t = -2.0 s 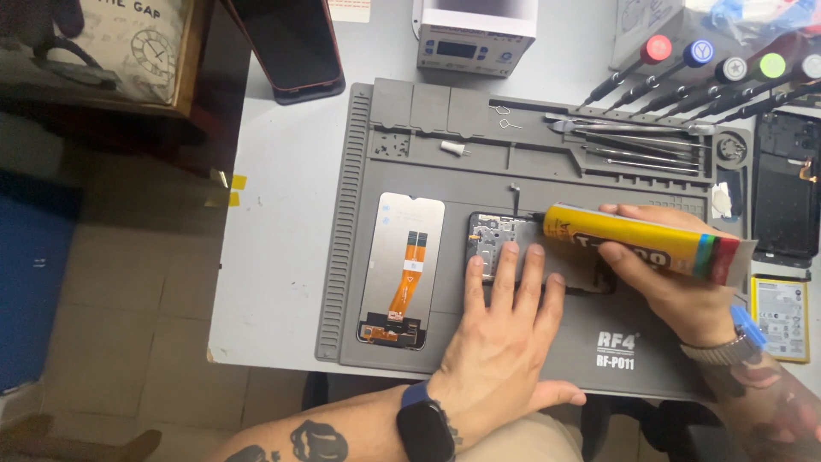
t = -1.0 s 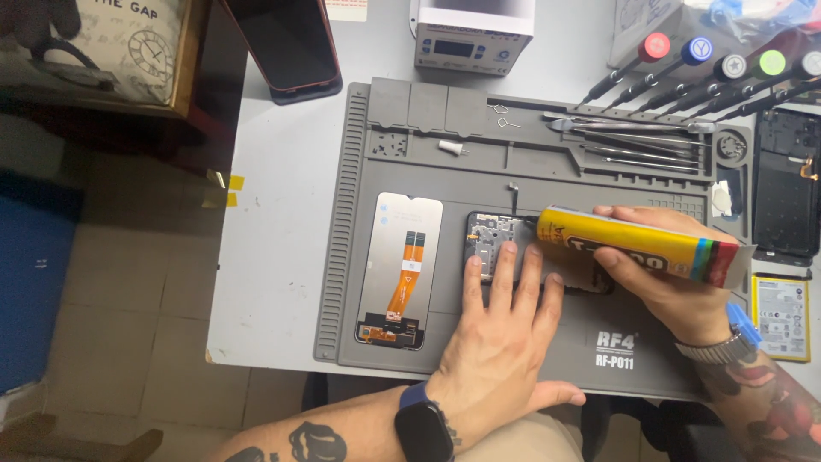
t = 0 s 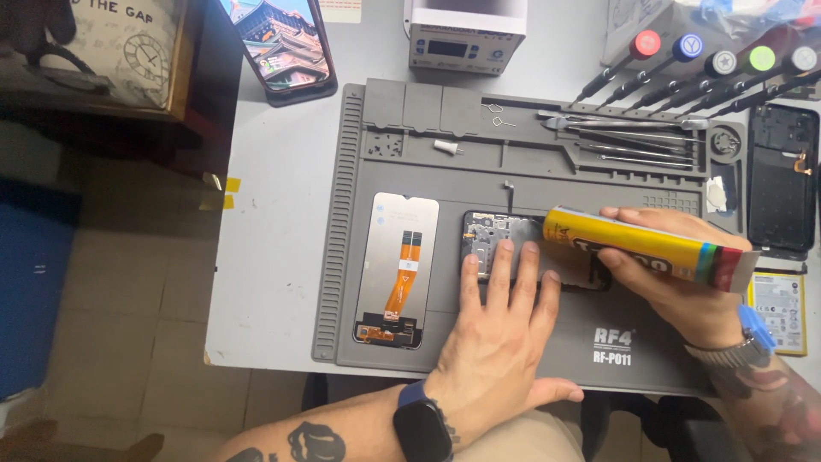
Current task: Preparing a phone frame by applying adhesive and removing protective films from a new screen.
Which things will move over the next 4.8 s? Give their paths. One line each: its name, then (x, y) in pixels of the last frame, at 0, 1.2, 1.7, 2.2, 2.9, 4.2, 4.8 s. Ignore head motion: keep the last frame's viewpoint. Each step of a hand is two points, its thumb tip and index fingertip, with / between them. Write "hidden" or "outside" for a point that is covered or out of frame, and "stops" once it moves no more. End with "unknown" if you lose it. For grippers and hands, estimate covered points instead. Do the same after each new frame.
yellow T-7000 glue tube: (645, 246) (667, 250) (667, 250) (674, 255) (687, 255) (688, 255) (700, 258)
right hand: (604, 251)/(623, 219) (626, 254)/(642, 221) (624, 255)/(642, 222) (628, 255)/(648, 225) (641, 258)/(660, 225) (645, 257)/(664, 225) (657, 259)/(673, 229)

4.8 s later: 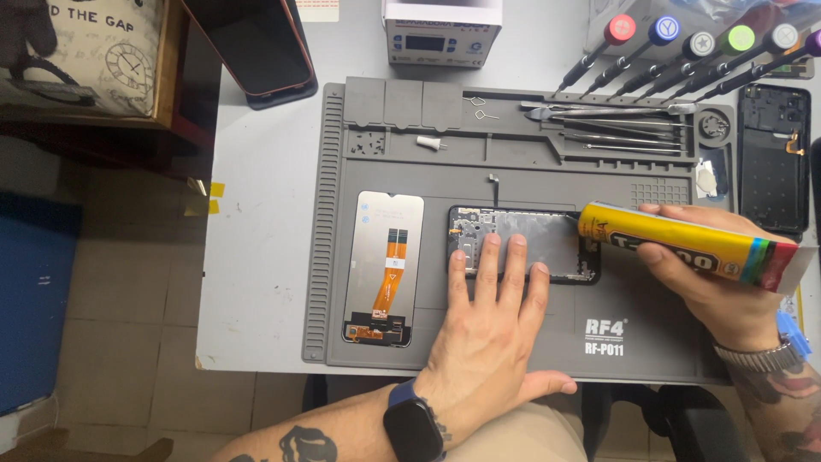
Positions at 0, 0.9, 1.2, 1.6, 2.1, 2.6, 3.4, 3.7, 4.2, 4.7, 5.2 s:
yellow T-7000 glue tube: (689, 244) (697, 245) (700, 244) (698, 246) (710, 246) (710, 247) (715, 248) (719, 248) (724, 252) (721, 263) (702, 288)
right hand: (646, 246)/(661, 215) (655, 247)/(671, 217) (657, 247)/(675, 218) (654, 247)/(670, 220) (663, 245)/(684, 219) (663, 247)/(683, 221) (671, 248)/(688, 223) (675, 250)/(693, 223) (680, 251)/(697, 225) (676, 261)/(700, 234) (657, 281)/(686, 249)

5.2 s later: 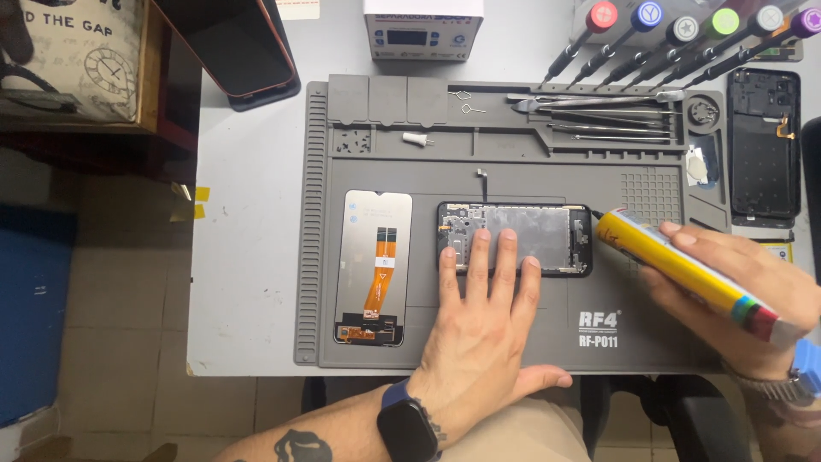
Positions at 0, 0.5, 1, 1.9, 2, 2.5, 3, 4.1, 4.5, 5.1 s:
yellow T-7000 glue tube: (693, 276) (666, 288) (664, 302) (664, 338) (665, 341) (666, 358) (673, 359) (598, 274) (566, 271) (561, 270)
left hand: (570, 383)/(531, 259) (571, 382)/(532, 257) (571, 382)/(532, 259) (571, 381)/(531, 258) (572, 382)/(531, 258) (569, 383)/(535, 257) (574, 375)/(537, 259) (452, 298)/(429, 183) (447, 297)/(433, 190) (448, 295)/(435, 191)
right hand: (648, 270)/(676, 237) (637, 291)/(661, 256) (633, 309)/(657, 271) (632, 340)/(659, 307) (632, 347)/(659, 311) (637, 363)/(659, 323) (639, 363)/(665, 323) (555, 286)/(564, 242) (530, 289)/(534, 244) (525, 288)/(530, 244)

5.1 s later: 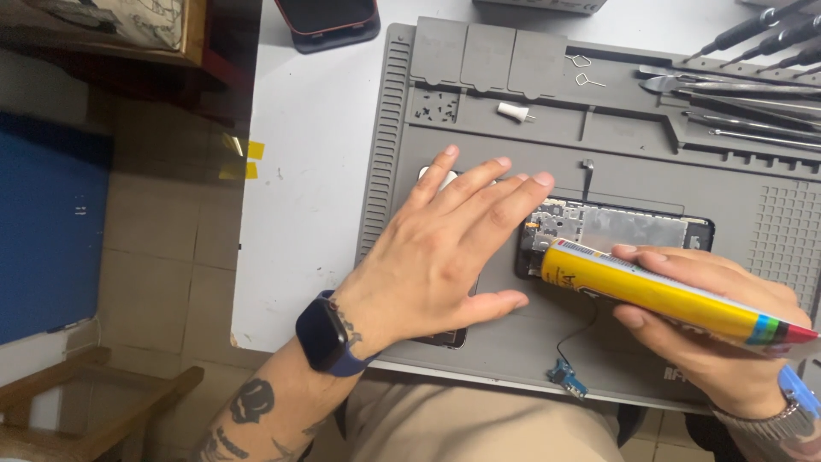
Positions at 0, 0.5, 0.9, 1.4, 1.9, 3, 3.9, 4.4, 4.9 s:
yellow T-7000 glue tube: (673, 298) (674, 304) (671, 307) (671, 308) (670, 310) (665, 309) (658, 277) (668, 272) (694, 272)
left hand: (522, 301)/(541, 185) (521, 312)/(546, 195) (527, 326)/(555, 199) (528, 330)/(558, 203) (527, 337)/(564, 213) (525, 351)/(574, 224) (534, 349)/(568, 217) (532, 346)/(564, 225) (533, 346)/(569, 227)
right hand: (618, 307)/(636, 260) (614, 310)/(634, 264) (615, 313)/(632, 268) (616, 316)/(633, 271) (616, 320)/(633, 275) (613, 315)/(628, 274) (615, 291)/(623, 258) (628, 284)/(632, 255) (653, 286)/(648, 255)

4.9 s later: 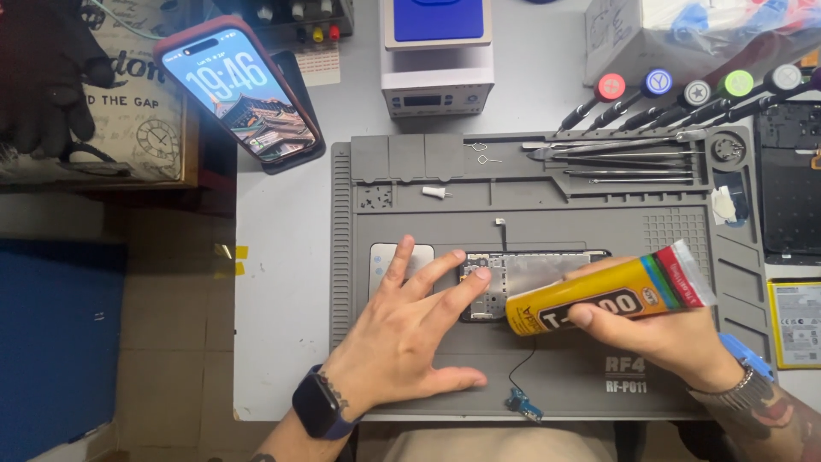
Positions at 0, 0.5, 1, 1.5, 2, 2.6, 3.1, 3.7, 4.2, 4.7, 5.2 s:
yellow T-7000 glue tube: (605, 295) (585, 298) (586, 297) (590, 297) (593, 297) (592, 298) (602, 297) (607, 297) (619, 296) stops
right hand: (576, 312)/(570, 286) (559, 315)/(557, 287) (561, 314)/(558, 288) (564, 314)/(560, 285) (566, 316)/(563, 287) (566, 316)/(561, 287) (574, 315)/(570, 287) (579, 313)/(573, 287) (589, 313)/(584, 286) stops

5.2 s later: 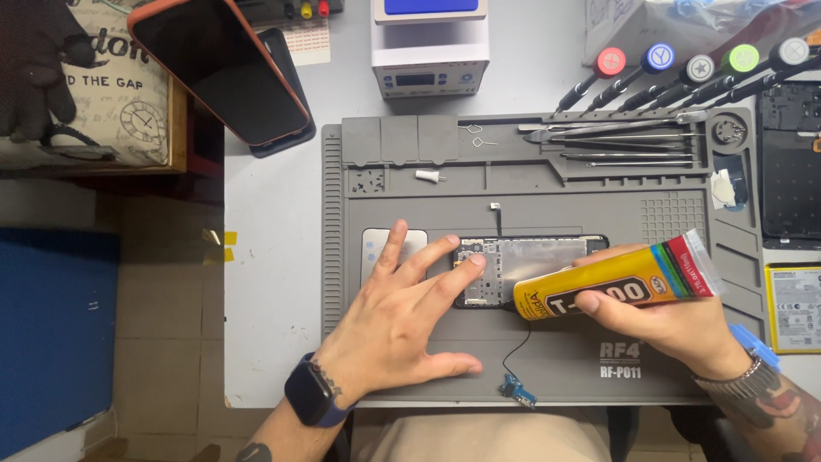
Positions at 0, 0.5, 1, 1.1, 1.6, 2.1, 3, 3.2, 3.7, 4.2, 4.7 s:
yellow T-7000 glue tube: (613, 282) (620, 283) (622, 282) (621, 282) (630, 281) (637, 282) (653, 286) (654, 287) (656, 286) (658, 286) (669, 289)
right hand: (584, 299)/(581, 273) (591, 298)/(586, 273) (592, 297)/(589, 270) (591, 298)/(587, 272) (599, 297)/(598, 270) (606, 297)/(603, 270) (621, 299)/(616, 272) (623, 300)/(618, 274) (624, 298)/(620, 272) (626, 297)/(623, 272) (635, 300)/(631, 275)

